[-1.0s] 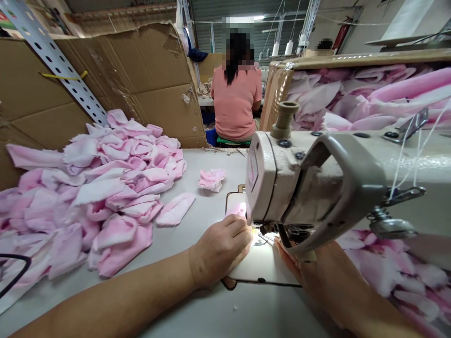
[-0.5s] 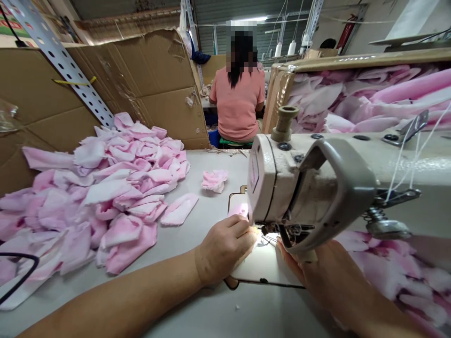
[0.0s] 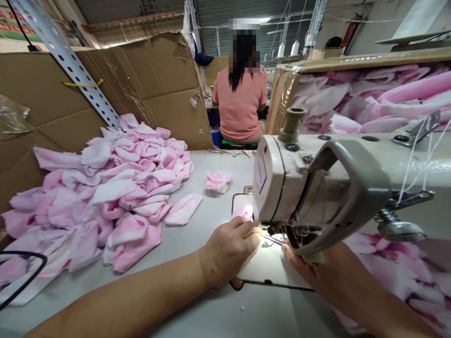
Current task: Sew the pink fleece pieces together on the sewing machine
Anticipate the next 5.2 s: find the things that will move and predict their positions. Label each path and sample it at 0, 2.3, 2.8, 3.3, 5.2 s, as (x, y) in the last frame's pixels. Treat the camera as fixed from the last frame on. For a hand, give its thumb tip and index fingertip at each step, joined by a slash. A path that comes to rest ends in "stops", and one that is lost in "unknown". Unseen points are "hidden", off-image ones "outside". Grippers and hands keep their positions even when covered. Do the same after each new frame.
pink fleece piece: (245, 216) (249, 232) (253, 249) (254, 253) (254, 243)
metal tweezers: (274, 240) (264, 249) (262, 275) (267, 280) (278, 244)
left hand: (256, 239)/(252, 251) (252, 238)/(251, 234) (257, 255)/(254, 254) (258, 253)/(257, 256) (257, 256)/(265, 255)
right hand: (296, 248)/(287, 247) (276, 250)/(278, 262) (283, 278)/(280, 295) (283, 287)/(282, 298) (288, 248)/(289, 246)

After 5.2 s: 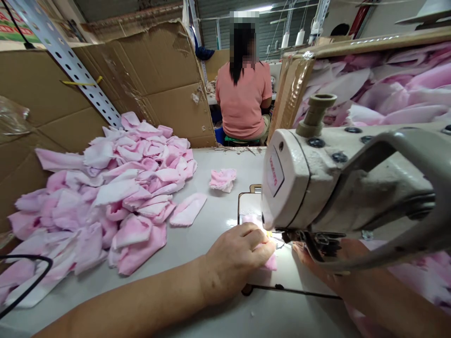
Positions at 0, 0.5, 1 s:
left hand: (266, 258)/(275, 257) (270, 249)/(272, 247) (263, 245)/(262, 253)
right hand: (300, 249)/(300, 247) (302, 237)/(291, 235) (315, 256)/(316, 266)

